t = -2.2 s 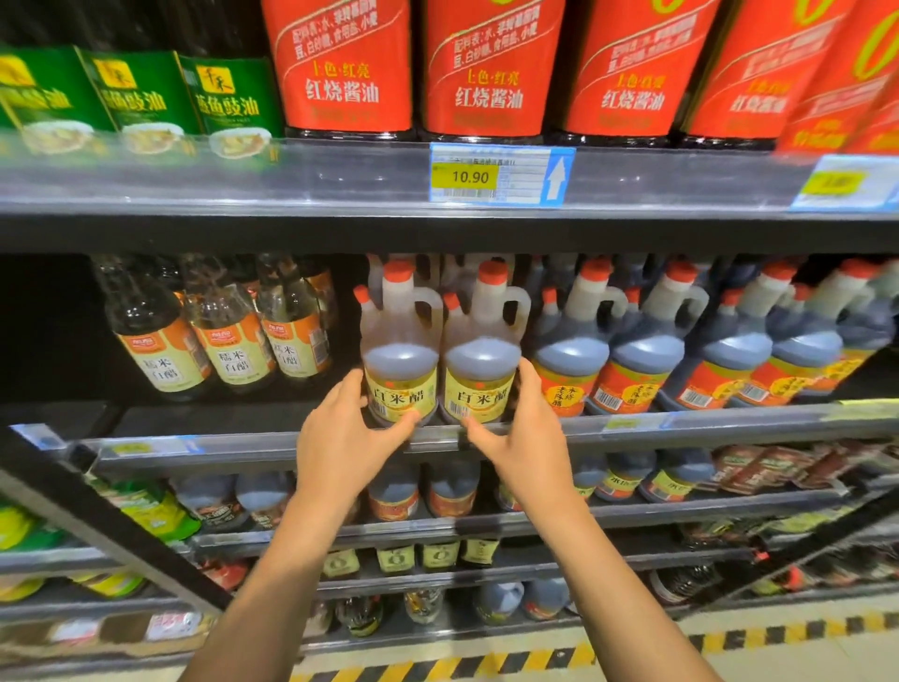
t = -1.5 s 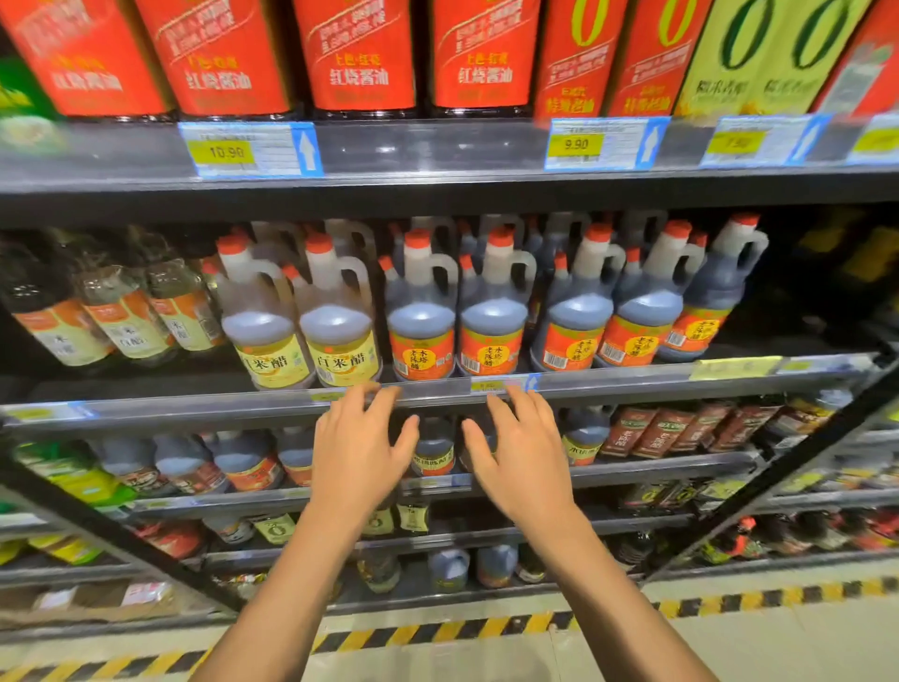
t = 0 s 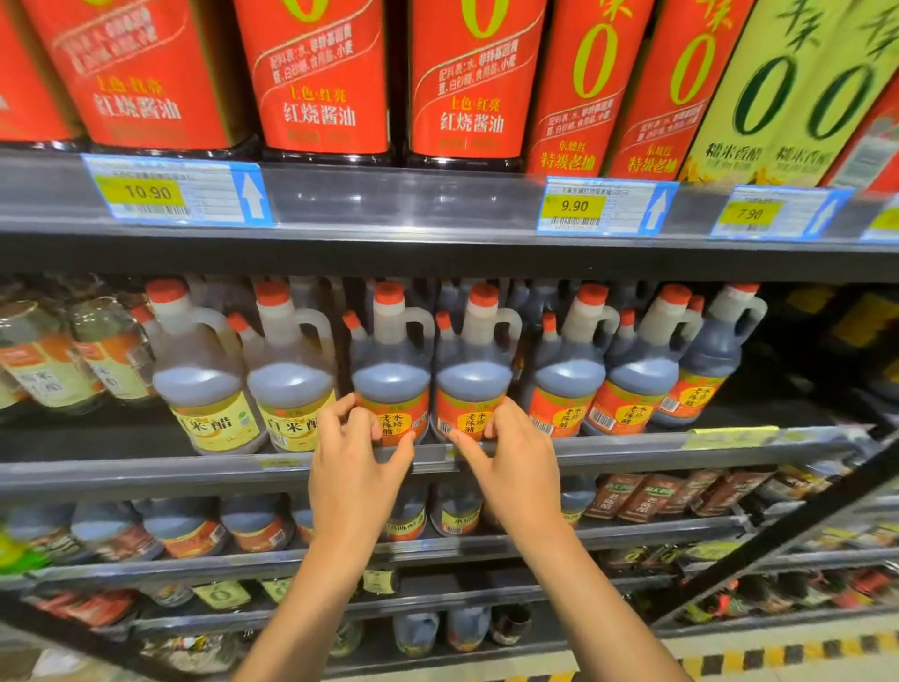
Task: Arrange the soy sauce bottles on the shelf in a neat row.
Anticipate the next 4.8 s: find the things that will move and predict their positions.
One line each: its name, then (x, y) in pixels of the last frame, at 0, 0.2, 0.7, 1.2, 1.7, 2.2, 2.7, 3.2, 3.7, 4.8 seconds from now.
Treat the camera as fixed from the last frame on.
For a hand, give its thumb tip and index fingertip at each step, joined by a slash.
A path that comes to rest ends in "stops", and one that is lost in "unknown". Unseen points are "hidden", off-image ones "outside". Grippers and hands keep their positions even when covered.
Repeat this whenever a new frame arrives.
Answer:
dark jug with orange label and yellow circle: (566, 373) (566, 373) (566, 373) (566, 373) (548, 369) (535, 372) (521, 371) (498, 370) (492, 371) (482, 371)
dark jug with orange label and yellow circle: (641, 371) (641, 371) (641, 371) (641, 371) (623, 367) (610, 369) (598, 368) (578, 366) stops
left hand: (410, 441)/(375, 445) (395, 458)/(373, 457) (544, 529)/(504, 494) (607, 509)/(571, 462) (581, 435)/(514, 384) (584, 420)/(528, 394) (580, 423)/(516, 386) (581, 427)/(522, 393) (580, 427)/(517, 386) (582, 425)/(529, 397)
right hand: (459, 434)/(496, 444) (487, 451)/(494, 444) (607, 520)/(610, 472) (677, 518)/(678, 471) (632, 430)/(657, 404) (611, 416)/(658, 386) (613, 419)/(658, 385) (674, 420)/(693, 402) (669, 400)/(716, 384) (678, 418)/(721, 380)

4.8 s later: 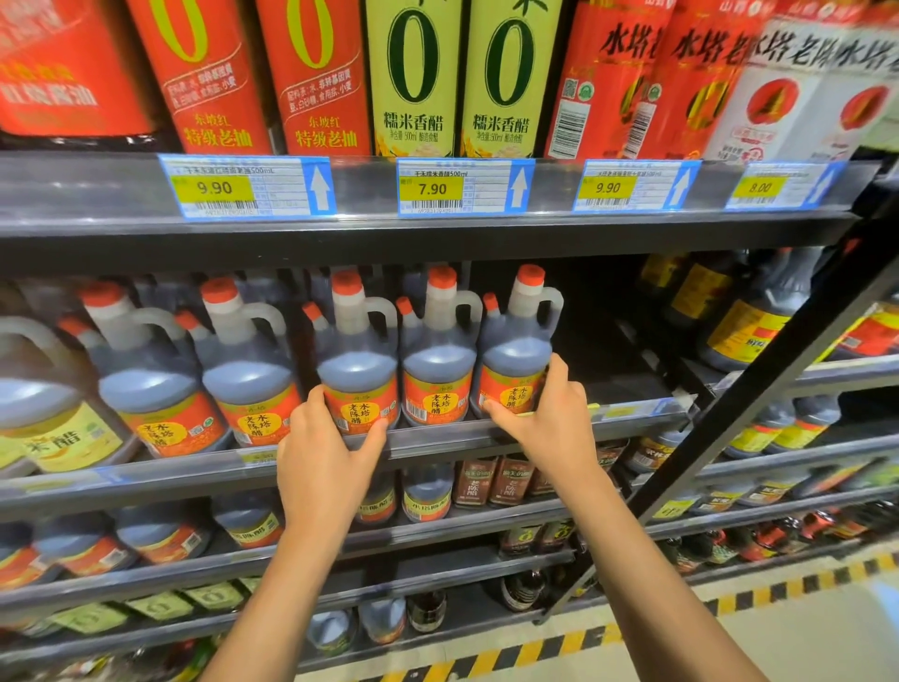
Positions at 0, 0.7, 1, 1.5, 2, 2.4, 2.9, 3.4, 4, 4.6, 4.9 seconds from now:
dark jug with orange label and yellow circle: (357, 364) (344, 367) (337, 355) (337, 355) (337, 355) hidden hidden hidden hidden hidden hidden
left hand: (382, 419)/(329, 393) (373, 434)/(319, 396) (437, 495)/(393, 452) (732, 578)/(687, 524) (889, 602)/(836, 545) outside/(845, 448) outside/(870, 369) outside/(897, 315) outside/(893, 290) outside/(893, 287) outside/(885, 291)
right hand: (487, 404)/(535, 361) (510, 406)/(540, 384) (579, 449)/(597, 414) (828, 573)/(814, 519) outside outside outside outside outside outside outside

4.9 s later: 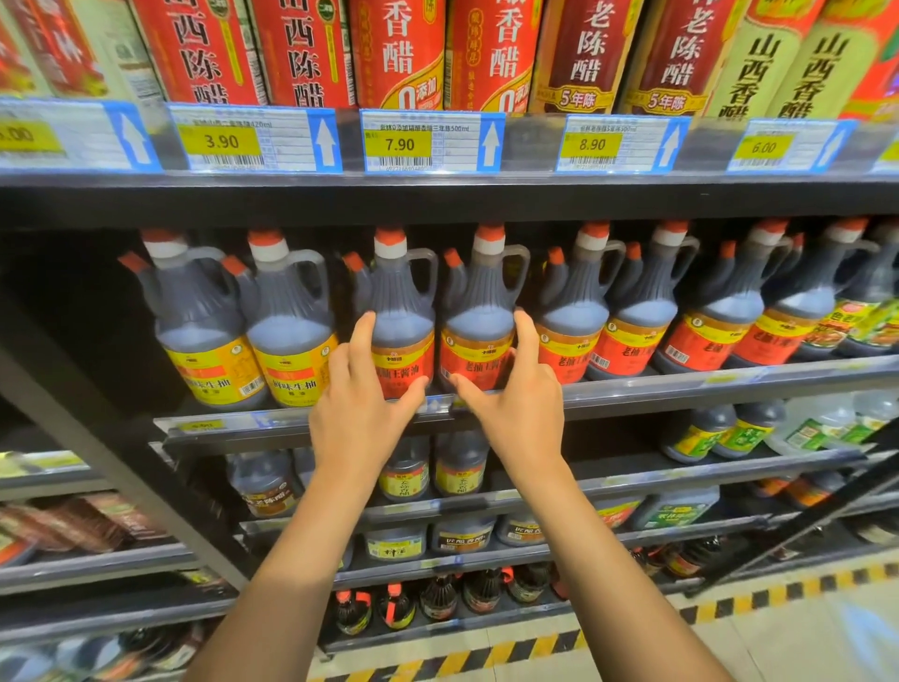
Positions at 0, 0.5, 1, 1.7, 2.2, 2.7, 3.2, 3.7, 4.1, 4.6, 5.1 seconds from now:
left hand: (425, 383)/(366, 316) (422, 380)/(364, 316) (422, 384)/(358, 322) (561, 432)/(519, 405) (599, 364)/(565, 327) (595, 366)/(570, 322) (590, 367)/(562, 325) (587, 368)/(551, 323) (587, 371)/(548, 325) (587, 400)/(549, 360) (638, 435)/(607, 407)
right hand: (456, 373)/(523, 310) (454, 373)/(523, 312) (481, 385)/(522, 326) (639, 434)/(644, 403) (652, 365)/(663, 331) (622, 362)/(668, 296) (629, 364)/(674, 297) (630, 366)/(676, 298) (632, 365)/(679, 298) (661, 385)/(678, 348) (675, 410)/(679, 385)

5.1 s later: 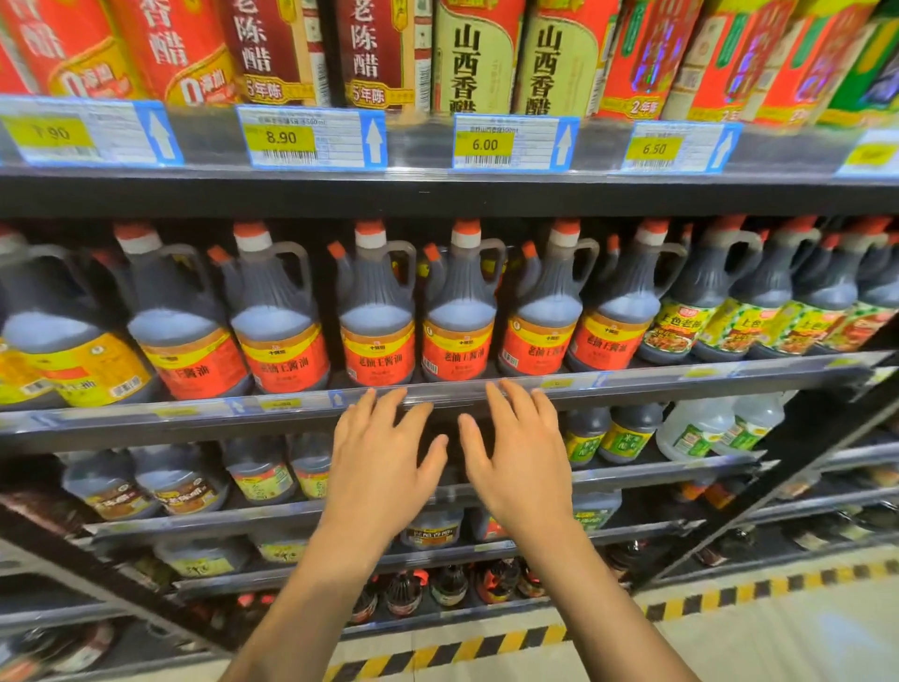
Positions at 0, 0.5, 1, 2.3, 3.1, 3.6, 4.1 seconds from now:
left hand: (436, 440)/(419, 410) (465, 422)/(452, 386) (548, 396)/(523, 362) (574, 355)/(533, 297) stops
right hand: (472, 414)/(496, 389) (503, 402)/(524, 374) (592, 391)/(601, 362) (600, 349)/(653, 303) (599, 349)/(649, 308) stops

